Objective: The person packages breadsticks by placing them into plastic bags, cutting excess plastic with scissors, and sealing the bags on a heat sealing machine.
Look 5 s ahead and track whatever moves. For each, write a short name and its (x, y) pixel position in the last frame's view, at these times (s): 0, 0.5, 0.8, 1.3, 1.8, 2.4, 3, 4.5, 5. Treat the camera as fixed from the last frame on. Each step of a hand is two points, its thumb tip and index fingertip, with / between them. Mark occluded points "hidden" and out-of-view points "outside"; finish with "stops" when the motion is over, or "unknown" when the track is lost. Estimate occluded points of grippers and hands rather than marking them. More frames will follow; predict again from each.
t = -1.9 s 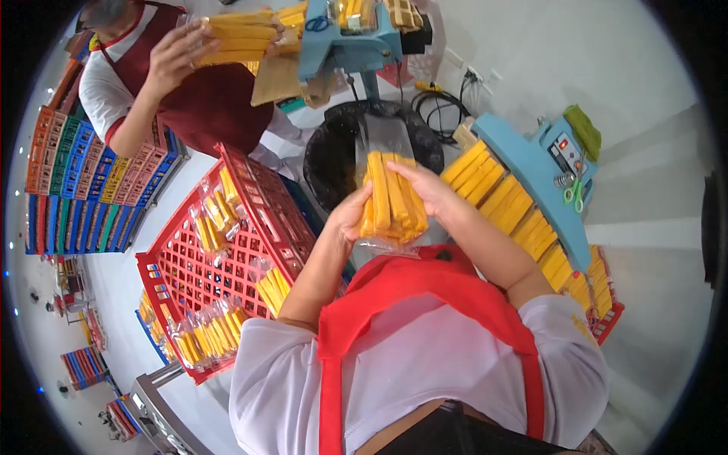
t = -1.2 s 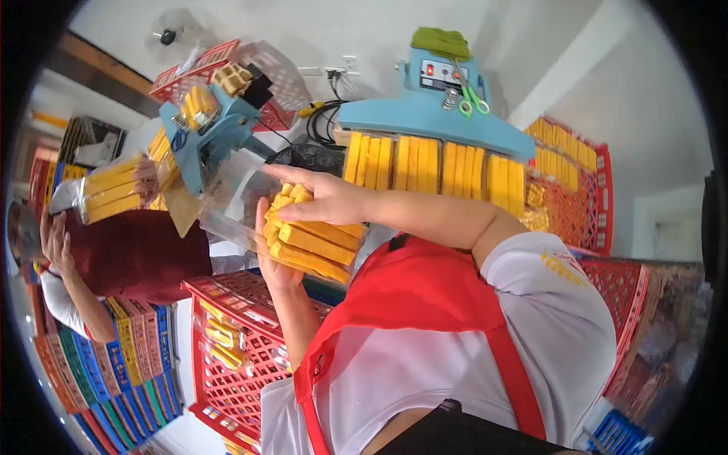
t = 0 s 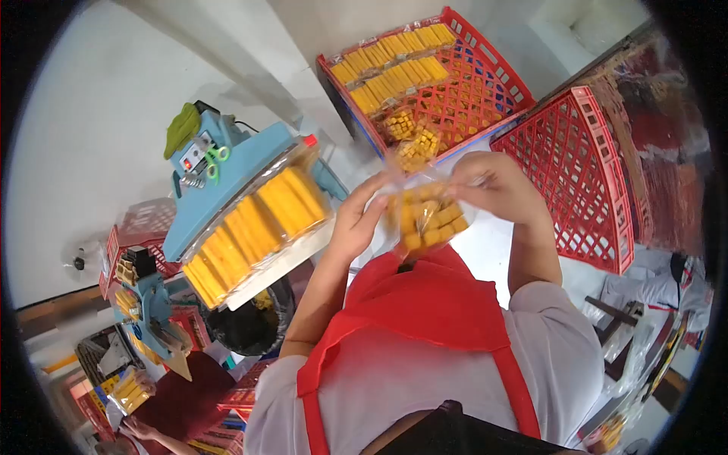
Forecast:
clear bag of breadsticks: (427, 216) (459, 115) (440, 133) stops
sealed pack of breadsticks: (205, 279) (205, 279) (205, 279) (205, 279) (207, 278) (222, 276) (227, 283) (205, 322) (227, 289)
sealed pack of breadsticks: (255, 230) (255, 230) (255, 230) (255, 230) (255, 230) (255, 230) (258, 236) (465, 49) (465, 49)
sealed pack of breadsticks: (292, 201) (292, 201) (292, 201) (292, 201) (284, 206) (248, 215) (248, 215) (262, 213) (203, 237)
left hand: (384, 197)/(393, 182) (411, 242)/(401, 233) (391, 253)/(381, 247) (357, 265)/(361, 275) (178, 272)/(179, 265) (190, 257)/(190, 250) (191, 277)/(185, 271) (163, 331)/(172, 307) (176, 283)/(181, 264)
right hand: (455, 193)/(455, 189) (466, 114)/(467, 116) (445, 141)/(448, 143) (443, 141)/(448, 144) (246, 176)/(248, 180) (190, 257)/(210, 247) (203, 232)/(220, 221) (283, 227)/(260, 186) (226, 257)/(195, 219)

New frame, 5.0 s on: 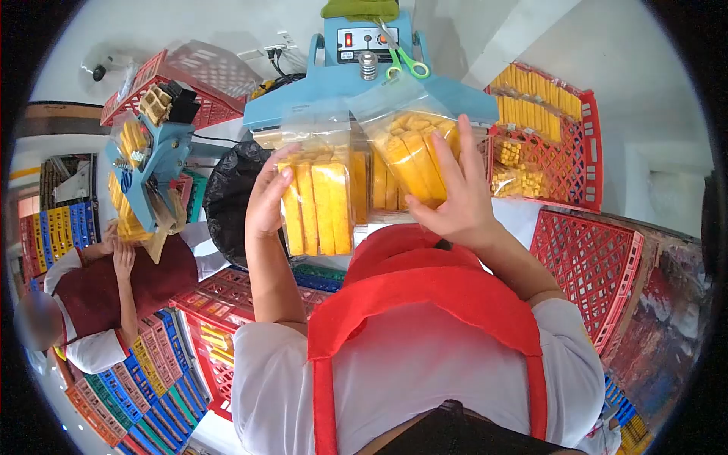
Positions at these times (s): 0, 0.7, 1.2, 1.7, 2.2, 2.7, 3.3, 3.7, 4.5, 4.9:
sealed pack of breadsticks: (316, 205) (326, 200) (464, 247) (550, 214) (577, 184) (573, 141) (580, 164) (563, 168) stops
sealed pack of breadsticks: (419, 157) (391, 171) (550, 238) (590, 218) (596, 194) (589, 150) (594, 165) (577, 166) stops
left hand: (289, 170)/(299, 147) (324, 165)/(347, 163) (484, 216)/(488, 209) (564, 191)/(558, 193) (580, 159)/(577, 167) (575, 121)/(575, 128) (583, 170)/(577, 153) (564, 170)/(559, 155) (540, 163)/(538, 138) (534, 141)/(530, 133)
right hand: (419, 195)/(437, 133) (420, 153)/(388, 150) (582, 231)/(567, 205) (604, 215)/(593, 199) (601, 187)/(594, 183) (596, 140)/(592, 140) (599, 166)/(595, 164) (583, 163)/(579, 166) (556, 240)/(554, 242) (558, 252)/(557, 250)

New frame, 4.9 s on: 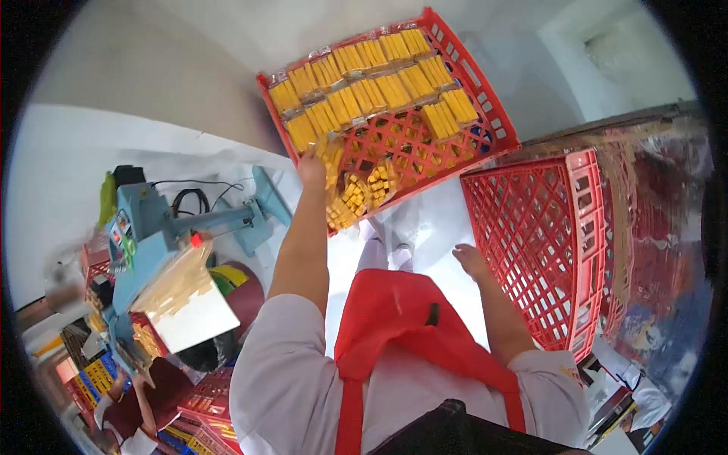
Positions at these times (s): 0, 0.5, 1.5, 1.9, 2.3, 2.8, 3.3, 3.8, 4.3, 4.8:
clear labelled bag of breadsticks: (329, 163) (340, 234) (130, 319) (114, 298) (118, 294) (111, 296) (146, 304) (147, 308) (146, 361) (153, 379)
left hand: (320, 155)/(316, 147) (219, 414)/(253, 406) (113, 417)/(91, 373) (116, 409)/(93, 364) (102, 395)/(84, 362) (93, 389)/(80, 352) (112, 374)/(115, 374) (117, 365)/(116, 362) (134, 420)/(124, 408) (145, 438)/(133, 427)
right hand: (452, 251)/(456, 246) (394, 263)/(333, 273) (124, 396)/(116, 376) (105, 369)/(96, 335) (106, 355)/(100, 341) (104, 368)/(97, 336) (87, 329)/(95, 336) (93, 347)/(96, 344) (112, 401)/(127, 410) (125, 413)/(140, 423)

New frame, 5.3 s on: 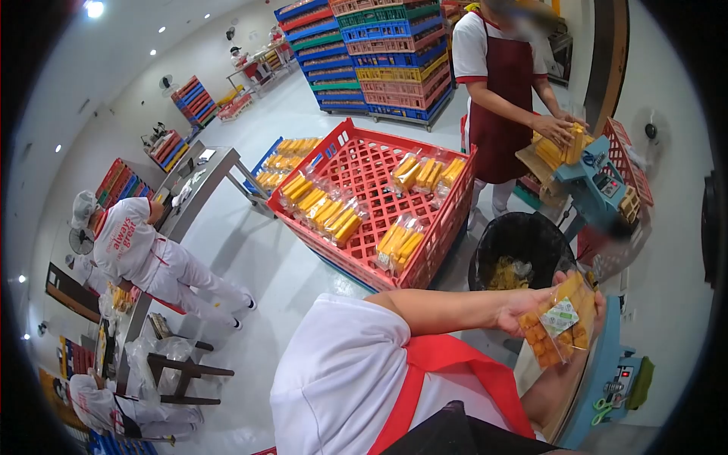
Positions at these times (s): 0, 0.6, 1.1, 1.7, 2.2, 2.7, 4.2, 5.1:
clear labelled bag of breadsticks: (559, 321) (556, 327) (585, 348) (588, 401) (574, 426) (569, 424) (564, 400) (537, 403)
left hand: (564, 280)/(584, 310) (564, 290)/(581, 320) (599, 318)/(611, 298) (610, 384)/(615, 392) (558, 417)/(603, 417) (590, 404)/(579, 429) (563, 391)/(578, 392) (572, 390)/(568, 397)
right hand: (600, 291)/(573, 273) (606, 301)/(580, 277) (597, 372)/(594, 346) (578, 424)/(586, 411) (545, 433)/(576, 433) (599, 431)/(600, 412) (556, 418)/(567, 414) (553, 421)/(557, 415)

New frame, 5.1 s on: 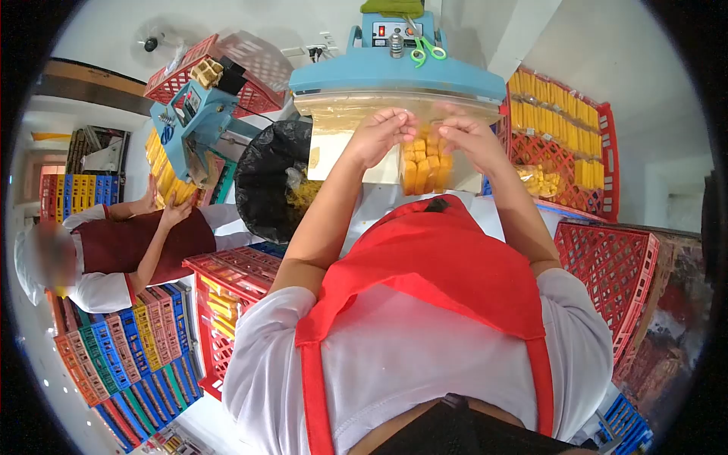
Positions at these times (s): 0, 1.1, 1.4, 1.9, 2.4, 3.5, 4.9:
clear bag of breadsticks: (547, 184) (547, 184) (547, 184) (547, 184) (547, 184) (547, 184) (571, 181)
clear labelled bag of breadsticks: (424, 159) (428, 150) (421, 133) (400, 166) (401, 162) (325, 127) (317, 124)
left hand: (401, 114)/(411, 115) (431, 125)/(429, 106) (406, 138)/(407, 123) (370, 118)/(370, 117) (389, 120)/(394, 117) (311, 118)/(321, 120) (365, 120)/(361, 117)
right hand: (445, 129)/(437, 124) (429, 143)/(428, 150) (443, 132)/(436, 128) (410, 118)/(410, 119) (409, 117)/(410, 121) (333, 111)/(337, 105) (585, 184)/(585, 186)

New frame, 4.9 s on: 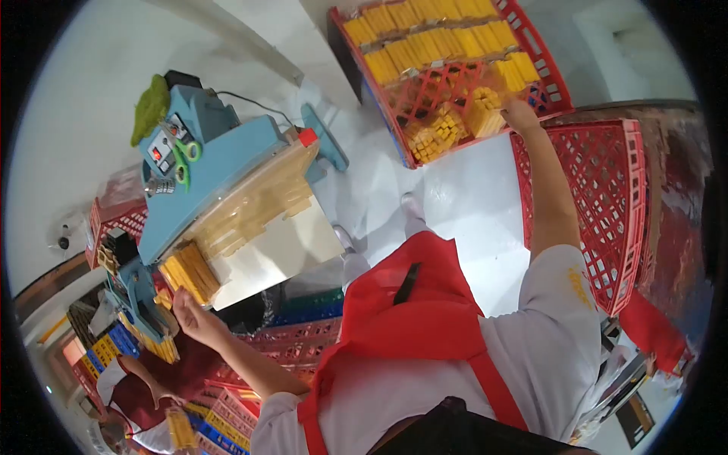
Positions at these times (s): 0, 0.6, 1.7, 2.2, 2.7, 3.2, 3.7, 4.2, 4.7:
clear bag of breadsticks: (486, 113) (222, 359) (124, 320) (118, 303) (190, 288) (225, 258) (228, 249) (240, 244) (243, 241)
left hand: (186, 296)/(185, 290) (268, 328)/(149, 294) (118, 370)/(107, 332) (106, 352)/(100, 313) (134, 321)/(152, 275) (228, 296)/(194, 249) (218, 278)/(182, 269) (224, 280)/(190, 267) (221, 278)/(199, 263)
right hand: (504, 111)/(507, 111) (145, 438)/(160, 444) (130, 333)/(132, 330) (130, 329)/(133, 305) (181, 302)/(177, 273) (280, 214)/(273, 192) (283, 258)/(280, 254) (266, 268)/(278, 266) (344, 244)/(358, 247)

